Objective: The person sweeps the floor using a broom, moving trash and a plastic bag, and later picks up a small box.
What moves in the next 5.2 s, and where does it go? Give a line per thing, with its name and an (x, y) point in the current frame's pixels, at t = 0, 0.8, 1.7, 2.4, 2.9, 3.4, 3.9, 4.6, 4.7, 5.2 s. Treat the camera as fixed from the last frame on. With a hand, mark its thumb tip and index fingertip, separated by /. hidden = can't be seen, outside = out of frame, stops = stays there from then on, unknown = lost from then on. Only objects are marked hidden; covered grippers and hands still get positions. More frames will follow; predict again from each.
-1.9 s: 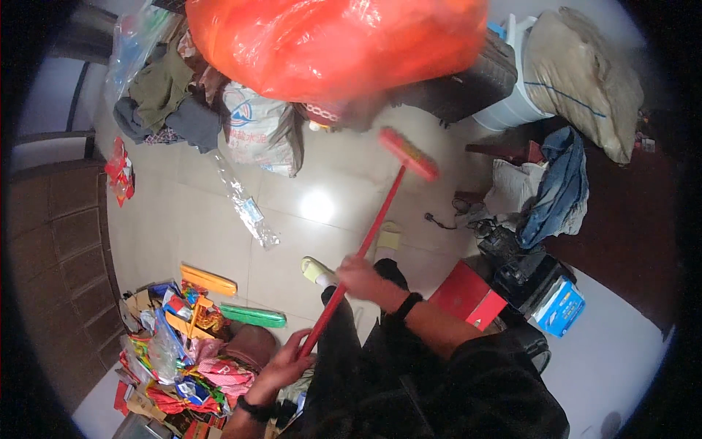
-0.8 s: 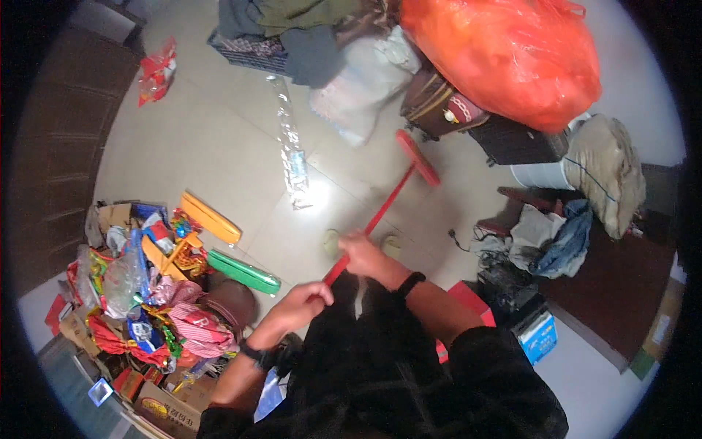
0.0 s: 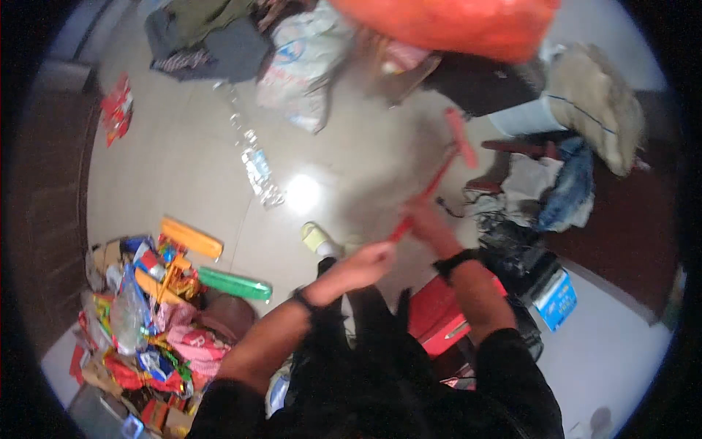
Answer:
red broom: (432, 187) (262, 253) (132, 207) (149, 201) (128, 163) (116, 152) (115, 137) (84, 146) (77, 145) (105, 151)
long clear plastic wrapper: (251, 154) (251, 154) (218, 130) (172, 157) (172, 157) (172, 157) (172, 157) (172, 157) (172, 157) (164, 149)
left hand: (384, 264)/(389, 262) (211, 372)/(211, 371) (95, 242)/(95, 246) (112, 232)/(110, 232) (83, 224)/(81, 229) (78, 202)/(76, 206) (79, 171)/(78, 176) (61, 191)/(59, 194) (55, 197)/(51, 199) (76, 159)/(79, 161)
right hand: (402, 218)/(402, 217) (238, 302)/(234, 301) (141, 225)/(142, 224) (165, 219)/(163, 213) (136, 205)/(137, 201) (129, 190)/(131, 186) (134, 162)/(133, 160) (98, 173)/(97, 170) (92, 177)/(90, 175) (126, 171)/(131, 168)

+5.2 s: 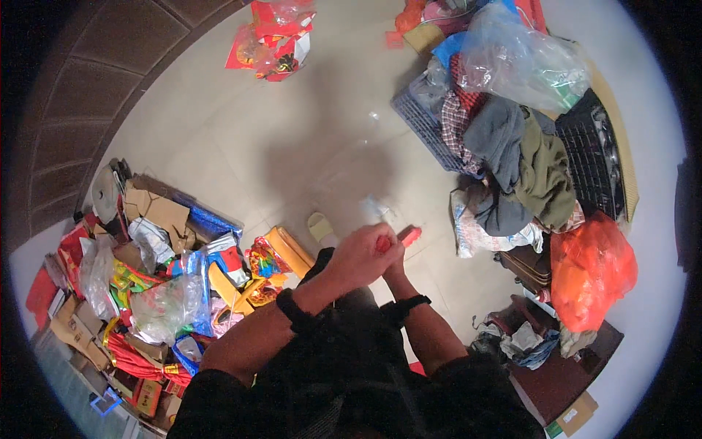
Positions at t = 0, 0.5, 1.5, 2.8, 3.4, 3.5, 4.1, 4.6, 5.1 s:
red broom: (404, 239) (376, 132) (351, 68) (301, 15) (291, 11) outside outside outside outside
long clear plastic wrapper: (375, 209) (360, 174) (330, 106) (309, 72) (295, 98) stops
left hand: (393, 245)/(386, 243) (364, 174)/(352, 172) (309, 43)/(299, 42) (245, 67)/(234, 54) outside outside outside outside outside
right hand: (365, 239)/(367, 234) (323, 150)/(327, 141) (298, 103)/(301, 92) (273, 74)/(269, 60) (255, 59)/(259, 48) (252, 32)/(257, 22) outside outside outside

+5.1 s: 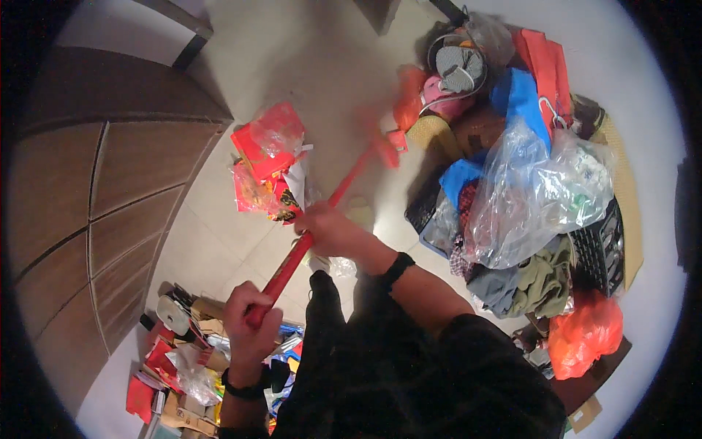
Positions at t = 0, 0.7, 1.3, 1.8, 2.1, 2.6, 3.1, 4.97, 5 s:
red broom: (336, 196) (272, 219) (282, 186) (284, 193) (286, 184) (288, 191) (304, 278) (302, 319) (302, 317)
small red and yellow box: (397, 140) (397, 140) (397, 140) (394, 142) (392, 141) (465, 158) (452, 356) (359, 362) (360, 362)
left hand: (275, 310)/(264, 301) (227, 319)/(217, 318) (172, 244)/(182, 251) (159, 217)/(168, 226) (165, 220)/(174, 221) (246, 220)/(247, 223) (293, 290)/(291, 283) (328, 326)/(332, 314) (327, 324)/(331, 312)
right hand: (306, 238)/(305, 231) (265, 245)/(245, 228) (388, 165)/(398, 158) (393, 157)/(409, 144) (390, 148)/(402, 144) (479, 180)/(452, 152) (486, 348)/(458, 315) (392, 343)/(373, 329) (397, 348)/(374, 327)

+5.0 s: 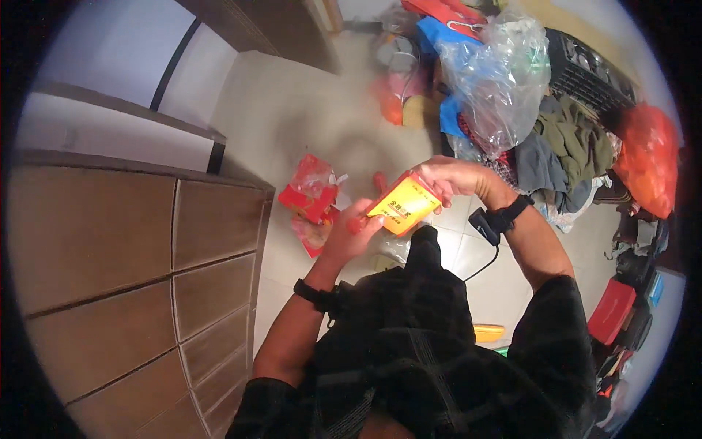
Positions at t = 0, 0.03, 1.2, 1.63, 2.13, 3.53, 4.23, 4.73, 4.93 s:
red broom: (358, 222) (358, 222) (360, 221) (359, 226) (360, 229) (367, 230) (376, 227) (370, 226) (368, 227)
small red and yellow box: (404, 203) (403, 202) (399, 201) (401, 212) (405, 216) (408, 194) (402, 199) (395, 202) (390, 204)
left hand: (380, 217)/(380, 208) (379, 216)/(378, 208) (383, 214)/(373, 202) (382, 217)/(375, 206) (385, 223)/(381, 213) (394, 223)/(378, 192) (398, 228)/(377, 182) (393, 227)/(371, 184) (390, 226)/(367, 184)
right hand: (419, 173)/(412, 194) (422, 171)/(410, 188) (424, 204)/(425, 192) (429, 209)/(427, 198) (429, 209)/(431, 202) (441, 176)/(442, 179) (432, 185)/(419, 174) (415, 199)/(406, 176) (407, 206)/(400, 179)

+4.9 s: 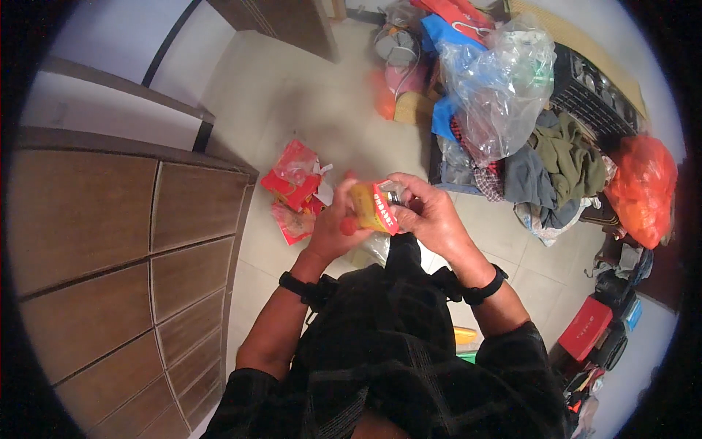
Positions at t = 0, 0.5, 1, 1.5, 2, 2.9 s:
red broom: (349, 225) (352, 225) (341, 223) (360, 230) (337, 218) (330, 236)
small red and yellow box: (374, 206) (373, 214) (361, 211) (379, 216) (418, 181) hidden
left hand: (373, 226)/(353, 181) (379, 228)/(356, 181) (375, 229)/(358, 180) (382, 232)/(363, 186) (352, 257)/(340, 221) (353, 273)/(343, 266)
right hand: (393, 210)/(388, 180) (377, 240)/(383, 194) (368, 227)/(375, 185) (382, 248)/(394, 196) (427, 182)/(428, 168) (347, 235)/(347, 246)

